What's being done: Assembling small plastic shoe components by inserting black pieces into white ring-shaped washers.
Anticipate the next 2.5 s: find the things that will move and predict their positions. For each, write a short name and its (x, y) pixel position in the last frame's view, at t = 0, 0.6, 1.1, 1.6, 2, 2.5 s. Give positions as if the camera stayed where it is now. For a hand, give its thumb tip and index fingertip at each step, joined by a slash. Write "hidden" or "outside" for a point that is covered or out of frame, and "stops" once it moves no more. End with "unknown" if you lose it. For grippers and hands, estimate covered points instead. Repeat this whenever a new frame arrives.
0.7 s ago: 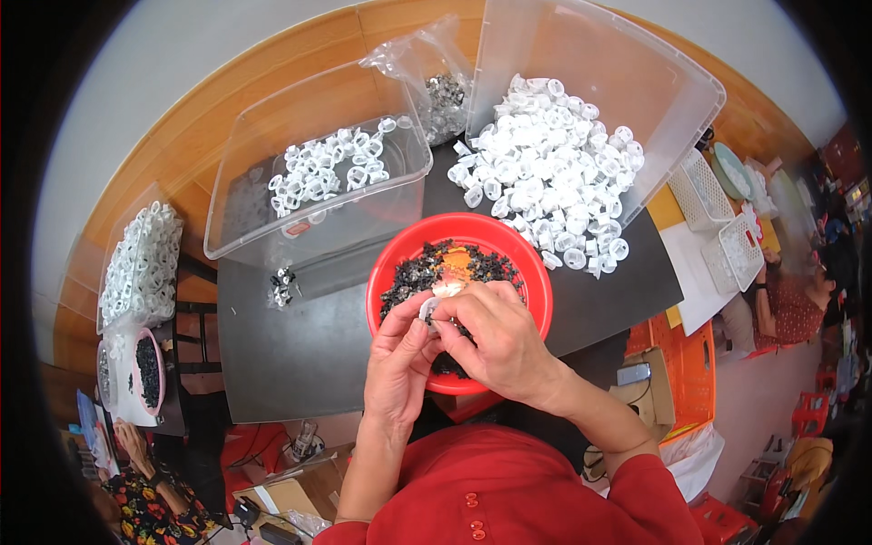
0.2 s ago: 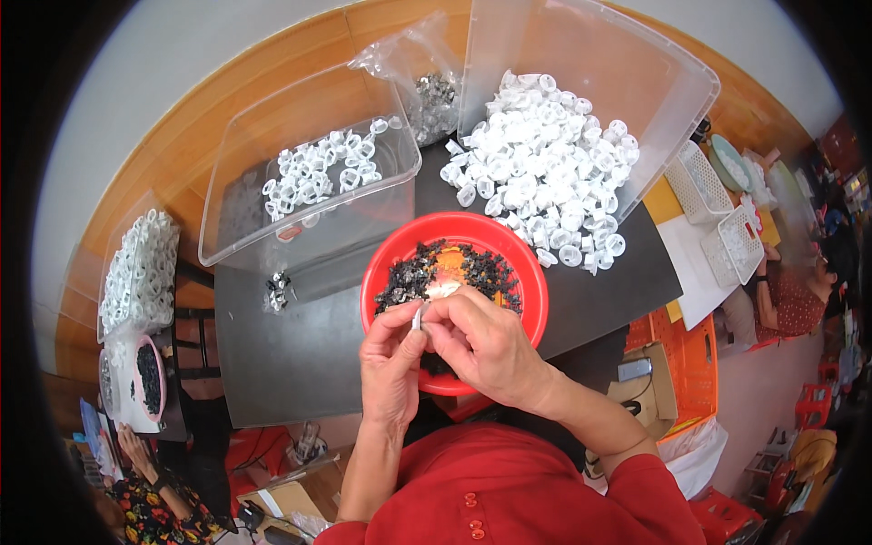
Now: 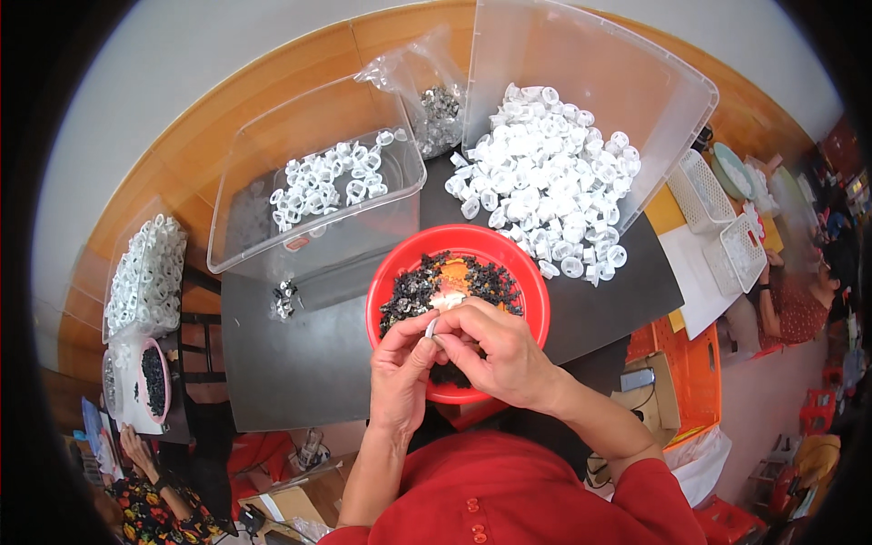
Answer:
white plastic ring washer: (470, 207) (470, 207) (471, 209) (446, 301) (397, 312) (388, 315)
left hand: (431, 342)/(431, 314) (347, 220)/(382, 207) (400, 323)/(406, 309) (443, 318)/(435, 284) (391, 319)/(388, 287) (372, 322)/(379, 295)
right hand: (445, 339)/(445, 331) (504, 217)/(505, 210) (475, 207)/(473, 204) (459, 291)/(450, 283) (471, 276)/(471, 270) (464, 284)/(462, 279)

